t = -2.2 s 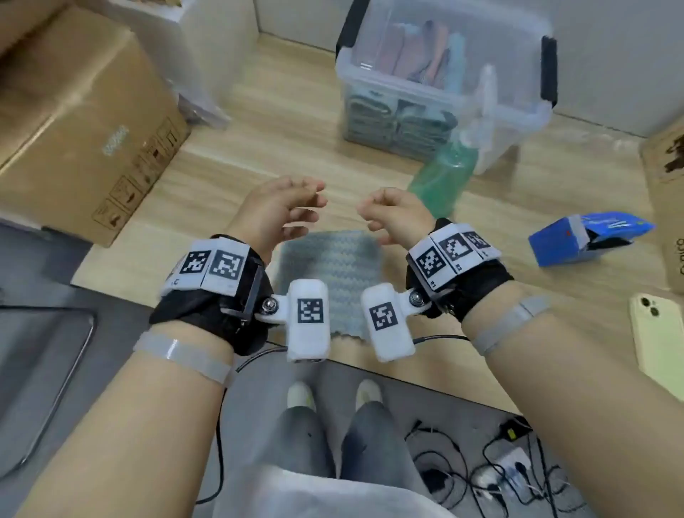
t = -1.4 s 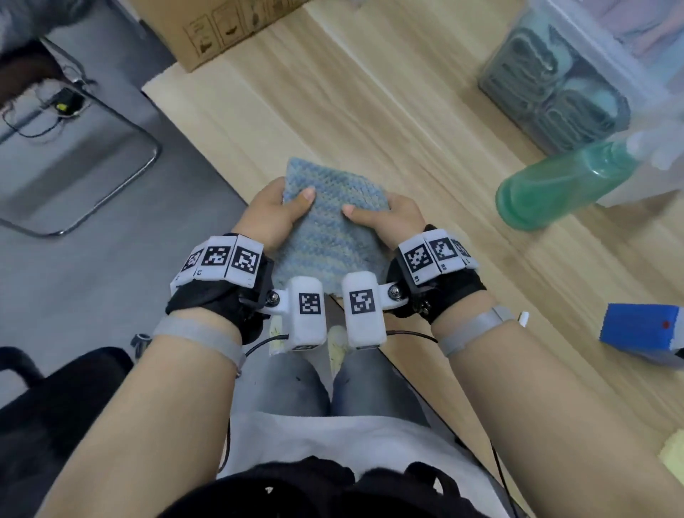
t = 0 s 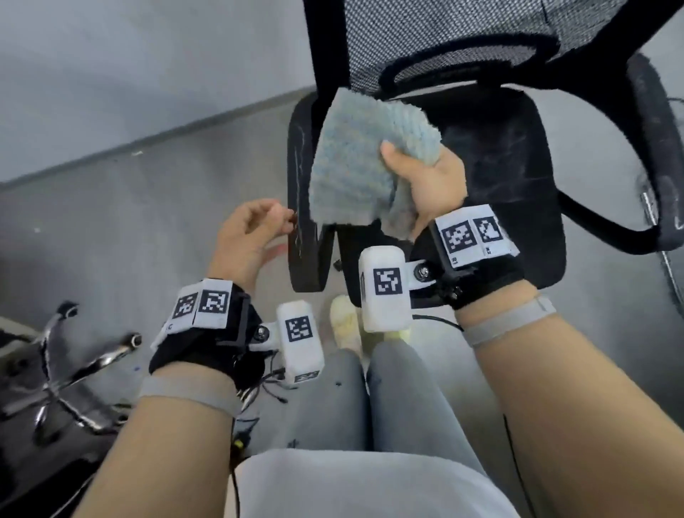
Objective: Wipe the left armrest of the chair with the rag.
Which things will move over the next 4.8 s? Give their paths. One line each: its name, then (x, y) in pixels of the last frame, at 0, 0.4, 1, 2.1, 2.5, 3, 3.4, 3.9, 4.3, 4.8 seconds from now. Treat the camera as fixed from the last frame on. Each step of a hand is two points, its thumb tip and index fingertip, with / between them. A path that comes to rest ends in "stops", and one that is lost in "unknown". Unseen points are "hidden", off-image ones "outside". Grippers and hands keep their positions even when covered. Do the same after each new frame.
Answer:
light blue knitted rag: (369, 160) (287, 143) (288, 122) (292, 181) (291, 189) (293, 186) (296, 229) (299, 114) (292, 210) (326, 239)
left hand: (281, 205)/(282, 204) (296, 275)/(284, 256) (306, 270)/(311, 252) (301, 274)/(305, 250) (300, 269)/(303, 245) (297, 263)/(300, 241) (297, 266)/(302, 246) (293, 257)/(299, 231) (296, 267)/(301, 248) (295, 258)/(296, 234)
right hand: (376, 148)/(381, 139) (288, 163)/(284, 139) (323, 138)/(284, 116) (330, 202)/(286, 181) (325, 204)/(283, 186) (326, 202)/(285, 182) (328, 261)/(291, 248) (334, 137)/(300, 108) (327, 249)/(286, 233) (336, 246)/(325, 218)

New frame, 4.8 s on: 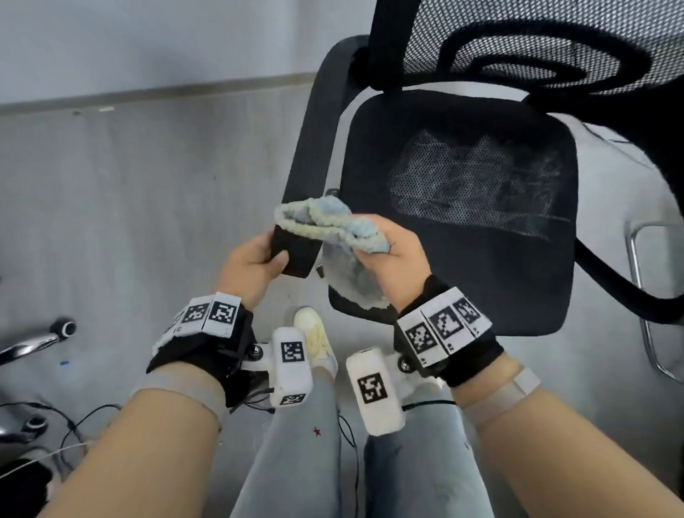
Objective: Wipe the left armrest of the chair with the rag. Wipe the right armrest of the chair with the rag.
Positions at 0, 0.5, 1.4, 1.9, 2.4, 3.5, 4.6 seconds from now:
light blue knitted rag: (342, 237) (619, 246) outside outside outside outside outside
left hand: (288, 257)/(291, 227) (474, 217)/(457, 177) outside outside outside (683, 279)/outside (680, 301)/outside
right hand: (348, 248)/(339, 211) (640, 237)/(642, 222) outside outside outside outside outside

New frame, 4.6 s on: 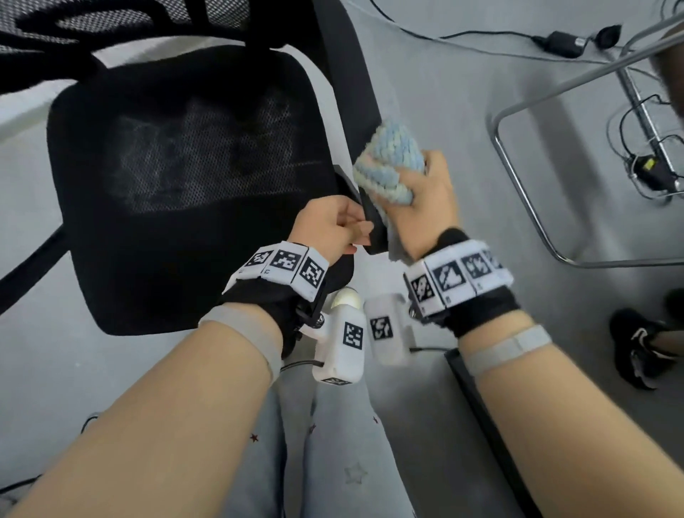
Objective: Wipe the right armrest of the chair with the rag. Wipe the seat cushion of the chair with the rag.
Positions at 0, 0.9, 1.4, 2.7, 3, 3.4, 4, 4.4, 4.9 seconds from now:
light blue knitted rag: (389, 166) (387, 189) (353, 86) (168, 175) (159, 149) (174, 162) (163, 149) (155, 110) (135, 113)
left hand: (368, 223)/(367, 220) (362, 209)/(365, 210) (362, 216)/(361, 219) (123, 251)/(75, 201) (172, 256)/(92, 206) (178, 254)/(91, 204) (178, 254)/(85, 210) (182, 251)/(87, 214) (182, 254)/(90, 216)
right hand: (369, 185)/(370, 167) (367, 203)/(366, 178) (327, 86)/(341, 94) (167, 138)/(180, 134) (145, 169)/(169, 161) (167, 192)/(157, 173) (160, 162)/(150, 143) (144, 121)/(149, 99) (126, 125)/(131, 105)

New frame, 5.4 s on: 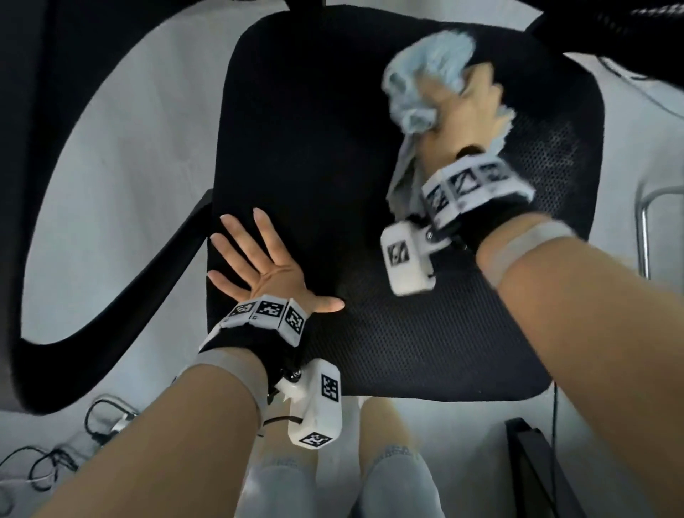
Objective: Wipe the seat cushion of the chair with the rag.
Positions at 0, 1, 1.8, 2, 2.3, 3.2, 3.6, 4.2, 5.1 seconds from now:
light blue knitted rag: (435, 94) (540, 153) (496, 275) (586, 195) (500, 262) (516, 123) (515, 120) (492, 218) (329, 254)
left hand: (354, 299)/(251, 211) (425, 302)/(337, 197) (421, 301)/(338, 193) (433, 299)/(339, 194) (422, 301)/(340, 194) (457, 277)/(412, 152) (432, 237)/(417, 147) (455, 279)/(412, 153) (296, 292)/(223, 213)
right hand: (420, 124)/(410, 79) (521, 168)/(523, 129) (482, 286)/(471, 239) (564, 185)/(573, 177) (499, 270)/(486, 219) (514, 137)/(506, 92) (514, 130)/(520, 89) (488, 224)/(468, 185) (325, 276)/(297, 229)

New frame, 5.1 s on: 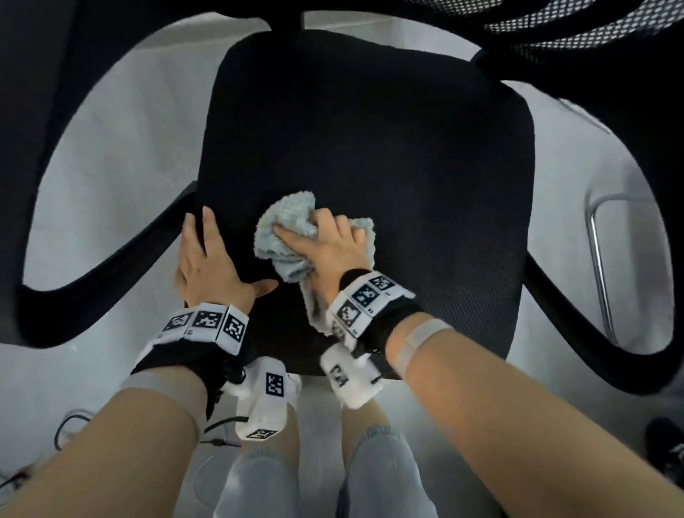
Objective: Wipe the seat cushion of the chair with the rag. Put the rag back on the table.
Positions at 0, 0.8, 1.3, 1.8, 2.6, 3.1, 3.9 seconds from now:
light blue knitted rag: (302, 241) (385, 148) (266, 133) (314, 298) hidden hidden outside
left hand: (273, 280)/(207, 206) (278, 282)/(207, 217) (280, 284)/(205, 225) (295, 298)/(252, 249) unknown
right hand: (299, 261)/(273, 219) (382, 158)/(388, 126) (260, 155)/(237, 116) (318, 294)/(303, 273) unknown

